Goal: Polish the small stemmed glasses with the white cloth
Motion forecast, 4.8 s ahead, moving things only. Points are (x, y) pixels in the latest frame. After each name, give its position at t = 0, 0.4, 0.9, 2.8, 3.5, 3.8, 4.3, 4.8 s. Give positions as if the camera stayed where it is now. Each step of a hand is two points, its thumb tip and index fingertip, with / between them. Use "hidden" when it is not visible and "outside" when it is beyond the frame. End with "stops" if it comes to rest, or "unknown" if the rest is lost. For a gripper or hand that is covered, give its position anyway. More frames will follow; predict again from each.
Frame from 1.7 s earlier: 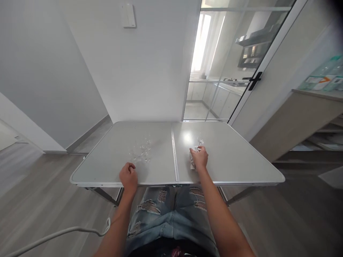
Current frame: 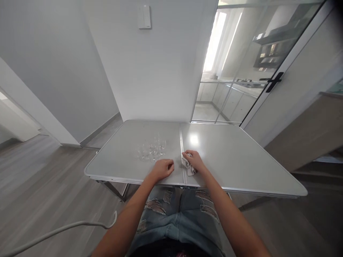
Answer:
white cloth: (188, 166) (191, 169) (192, 169) (190, 152) (188, 153) (190, 155) (188, 152) (187, 155)
small clear stemmed glass: (162, 147) (162, 147) (162, 147) (179, 149) (172, 145) (171, 145) (173, 145) (172, 142)
left hand: (172, 167)/(172, 170) (181, 161)/(178, 165) (180, 161)/(178, 165) (182, 154)/(182, 156) (179, 152)/(176, 153) (178, 152)/(175, 153) (181, 152)/(177, 154) (183, 153)/(178, 154)
right hand: (183, 154)/(183, 158) (186, 158)/(185, 162) (186, 158)/(186, 162) (195, 152)/(195, 148) (195, 151)/(192, 148) (199, 151)/(196, 147) (192, 155)/(201, 141) (190, 155)/(189, 147)

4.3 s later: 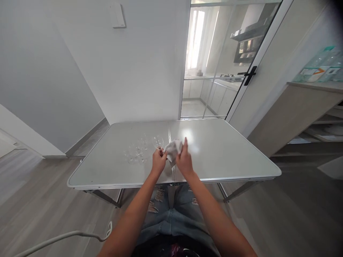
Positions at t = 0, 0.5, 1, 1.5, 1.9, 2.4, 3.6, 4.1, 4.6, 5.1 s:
white cloth: (174, 150) (173, 153) (188, 143) (176, 147) (175, 154) (174, 157) (178, 159) (178, 158) (177, 158) (174, 156)
small clear stemmed glass: (159, 145) (158, 142) (170, 148) (169, 153) (171, 155) (172, 158) (173, 159) (174, 159) (172, 157) (171, 157)
left hand: (167, 151)/(164, 154) (169, 151)/(164, 153) (168, 153)/(167, 154) (167, 157)/(166, 153) (168, 160)/(168, 154) (169, 162)/(169, 159) (170, 163)/(169, 163) (169, 162)/(168, 164) (169, 162)/(167, 163) (169, 162)/(168, 160)
right hand: (178, 153)/(185, 138) (175, 152)/(174, 145) (189, 144)/(190, 142) (177, 151)/(178, 145) (178, 149)/(174, 143) (179, 154)/(173, 153) (180, 153)/(176, 150) (188, 164)/(172, 164) (179, 153)/(176, 146) (186, 159)/(171, 154)

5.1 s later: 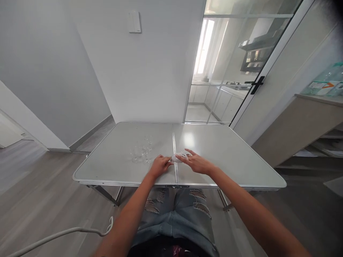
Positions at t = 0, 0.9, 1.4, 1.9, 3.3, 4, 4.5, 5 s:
white cloth: (178, 158) (177, 156) (179, 158) (174, 154) (175, 155) (167, 149) (171, 151) (159, 152)
small clear stemmed glass: (175, 158) (174, 158) (175, 158) (172, 155) (169, 152) stops
left hand: (172, 163)/(172, 162) (171, 162)/(172, 159) (172, 163)/(172, 162) (170, 160)/(170, 157) (167, 157)/(165, 160) (170, 161)/(168, 163) (167, 157)/(165, 161) (165, 159)/(165, 160)
right hand: (190, 162)/(176, 156) (187, 161)/(175, 151) (183, 153)/(181, 144) (180, 156)/(174, 145) (178, 154)/(173, 152) (169, 149)/(171, 154) (176, 151)/(172, 150) (161, 160)/(158, 153)

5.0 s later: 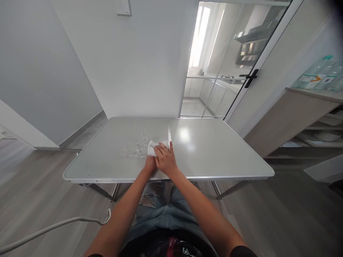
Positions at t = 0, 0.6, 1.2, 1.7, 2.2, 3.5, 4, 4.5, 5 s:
white cloth: (154, 148) (169, 142) (167, 143) (156, 144) hidden (164, 142) (166, 145) (163, 146) (161, 147)
small clear stemmed glass: (164, 148) (166, 148) (161, 145) (163, 145) (164, 144) (163, 145) (163, 148) (160, 148) (157, 148)
left hand: (161, 154)/(161, 155) (165, 156)/(163, 157) (159, 150)/(158, 153) (159, 153)/(159, 155) (161, 151)/(160, 153) (161, 151)/(160, 154) (161, 151)/(165, 148) (158, 149)/(160, 148) (163, 152)/(157, 142)
right hand: (156, 156)/(153, 149) (169, 140)/(169, 141) (167, 149)/(165, 146) (158, 149)/(154, 147) unknown

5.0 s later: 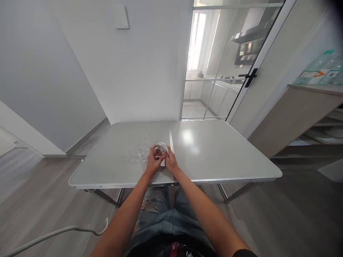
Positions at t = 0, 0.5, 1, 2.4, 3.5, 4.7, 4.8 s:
white cloth: (162, 151) (164, 151) (167, 157) (169, 158) (171, 148) (169, 156) (169, 156)
right hand: (165, 150)/(162, 146) (167, 155)/(162, 150) (168, 159)/(166, 156) (168, 158)/(169, 159) (173, 150)/(173, 152) (170, 155)/(168, 155) (170, 158)/(168, 156)

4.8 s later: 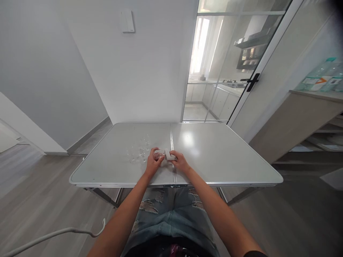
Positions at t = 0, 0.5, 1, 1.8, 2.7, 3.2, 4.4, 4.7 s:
white cloth: (170, 157) (168, 158) (171, 155) (187, 144) (175, 150) stops
right hand: (170, 159)/(168, 158) (168, 159)/(169, 157) (170, 159)/(171, 157) (184, 146)/(185, 143) (176, 152)/(174, 149) (176, 153)/(174, 150) (177, 157)/(177, 157) (177, 158)/(172, 151)

